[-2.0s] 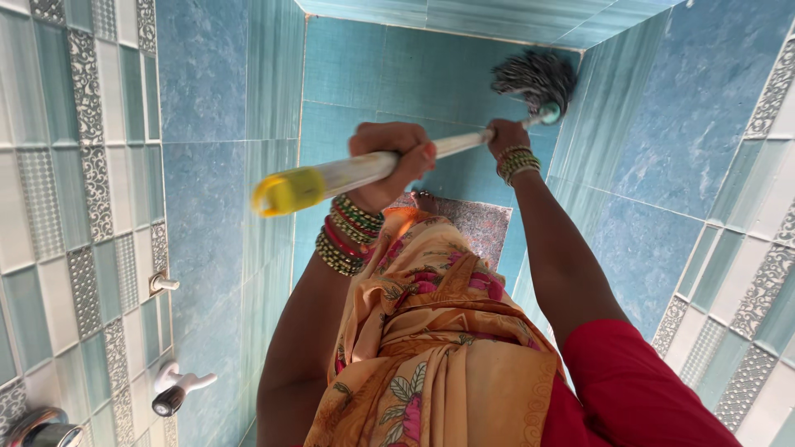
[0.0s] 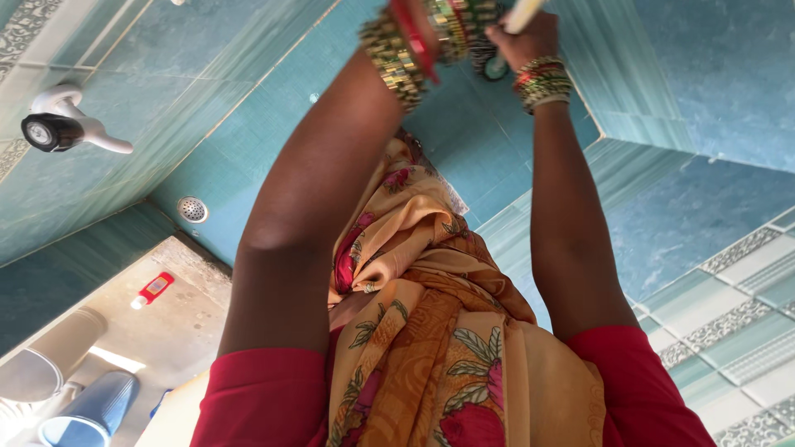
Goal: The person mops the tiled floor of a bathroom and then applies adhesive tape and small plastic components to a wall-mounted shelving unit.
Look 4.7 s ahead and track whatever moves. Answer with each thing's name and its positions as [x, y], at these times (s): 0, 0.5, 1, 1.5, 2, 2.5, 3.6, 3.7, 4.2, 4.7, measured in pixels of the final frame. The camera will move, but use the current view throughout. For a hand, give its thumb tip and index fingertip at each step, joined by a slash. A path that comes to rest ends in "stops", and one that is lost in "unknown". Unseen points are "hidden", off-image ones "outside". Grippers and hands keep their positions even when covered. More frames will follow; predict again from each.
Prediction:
string mop with yellow-capped white handle: [519, 17] [575, 92] [517, 59] [375, 34] [348, 53] [316, 56] [511, 31] [528, 32] [435, 66] [341, 64]
right hand: [490, 32]/[501, 29] [544, 91]/[554, 86] [463, 47]/[471, 47] [353, 45]/[360, 40] [334, 45]/[339, 40] [335, 43]/[338, 38] [481, 68]/[492, 39] [483, 55]/[496, 26] [409, 53]/[414, 24] [320, 76]/[321, 55]

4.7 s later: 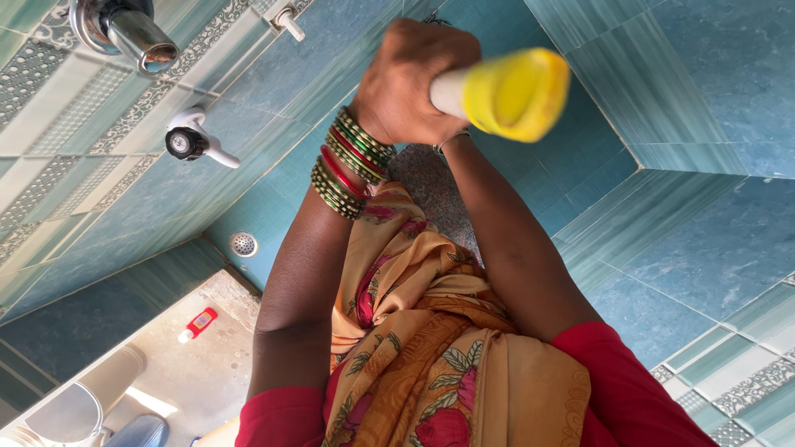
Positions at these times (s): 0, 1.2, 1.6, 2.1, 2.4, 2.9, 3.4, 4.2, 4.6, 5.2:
string mop with yellow-capped white handle: [452, 93] [612, 107] [576, 118] [503, 171] [417, 186] [341, 126] [537, 148] [520, 168] [447, 135] [362, 129]
left hand: [486, 91]/[472, 72] [705, 115]/[673, 111] [672, 124]/[645, 121] [578, 162]/[536, 172] [466, 171]/[435, 186] [307, 96]/[305, 116] [566, 124]/[540, 140] [632, 171]/[586, 172] [518, 176]/[484, 183] [351, 108]/[331, 134]
right hand: [407, 96]/[412, 78] [548, 150]/[561, 149] [548, 136]/[565, 125] [498, 132]/[500, 132] [424, 117]/[423, 115] [382, 126]/[383, 125] [537, 160]/[541, 152] [531, 146]/[539, 149] [424, 120]/[428, 121] [367, 127]/[371, 130]

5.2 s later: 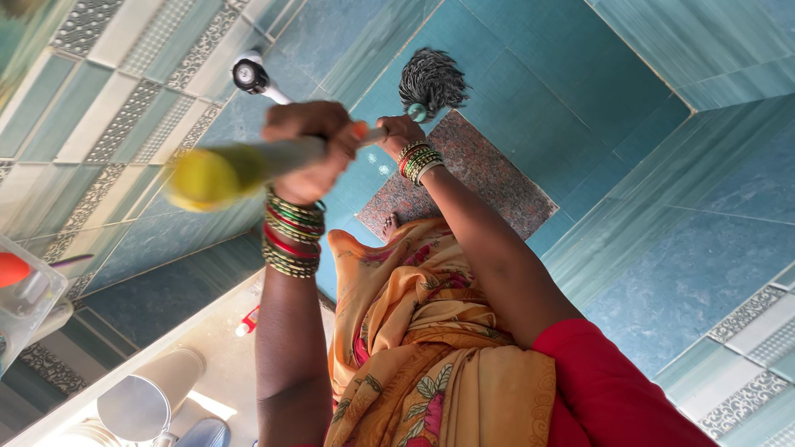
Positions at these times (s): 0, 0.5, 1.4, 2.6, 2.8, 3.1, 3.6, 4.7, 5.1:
string mop with yellow-capped white handle: [370, 137] [479, 158] [442, 193] [436, 157] [498, 188] [523, 202] [440, 180] [496, 48] [511, 12]
left hand: [358, 121]/[338, 146] [492, 133]/[462, 145] [512, 210]/[460, 209] [423, 125]/[405, 144] [522, 175]/[493, 181] [569, 219]/[530, 214] [508, 193]/[470, 198] unknown
right hand: [376, 133]/[379, 137] [483, 173]/[489, 166] [456, 158]/[462, 154] [454, 172]/[460, 169] [499, 210]/[507, 200] [508, 231]/[518, 226] [463, 161]/[473, 149] [425, 76]/[428, 69] [431, 75]/[431, 73]

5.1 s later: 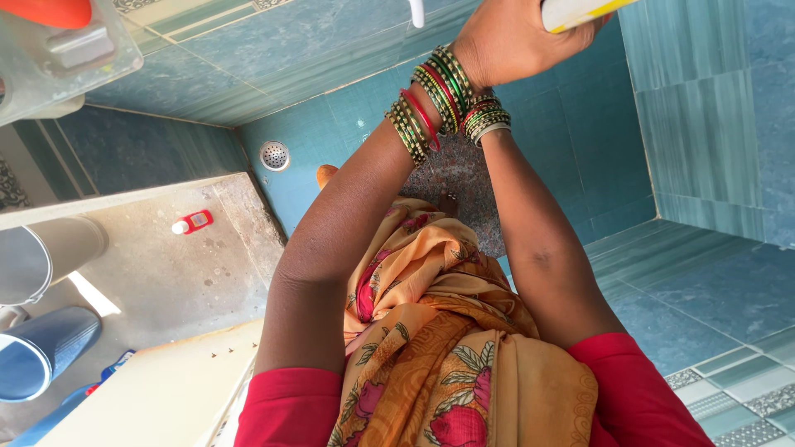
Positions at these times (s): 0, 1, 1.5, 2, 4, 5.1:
string mop with yellow-capped white handle: [562, 15] [245, 118] [260, 111] [415, 41] [294, 125] [266, 158]
right hand: [460, 59]/[459, 57] [295, 95]/[312, 110] [294, 113]/[307, 113] [442, 40]/[437, 36] [332, 142]/[338, 134] [310, 98]/[310, 113]

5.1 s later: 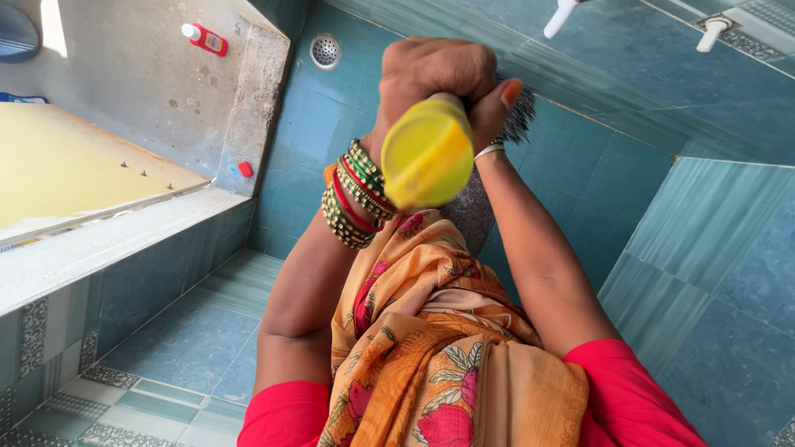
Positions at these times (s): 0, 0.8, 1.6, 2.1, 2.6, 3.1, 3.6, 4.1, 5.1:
string mop with yellow-capped white handle: [447, 109] [350, 79] [496, 93] [439, 59] [314, 79] [524, 120] [512, 123] [492, 141] [485, 110]
left hand: [514, 81]/[458, 106] outside/[296, 23] [547, 101]/[504, 104] [428, 87]/[421, 32] [247, 16]/[266, 46] [555, 109]/[526, 111] [565, 125]/[531, 127] [519, 139]/[520, 106] [518, 88]/[490, 91]
right hand: [476, 74]/[456, 85] [385, 117]/[395, 115] [474, 132]/[484, 135] [352, 94]/[363, 93] [347, 111]/[359, 110] [517, 149]/[527, 146] [497, 148]/[508, 155] [409, 119]/[420, 125] [489, 132]/[496, 134]

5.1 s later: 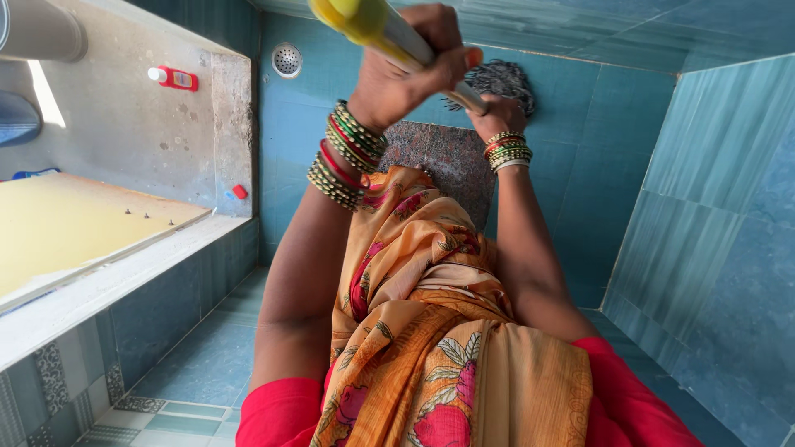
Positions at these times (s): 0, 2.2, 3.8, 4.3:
string mop with yellow-capped white handle: [453, 87] [418, 52] [407, 71] [354, 98]
left hand: [472, 60]/[444, 69] [438, 34]/[425, 39] unknown
right hand: [468, 106]/[475, 107] [405, 72]/[414, 70] [336, 80]/[348, 81] [385, 107]/[392, 104]

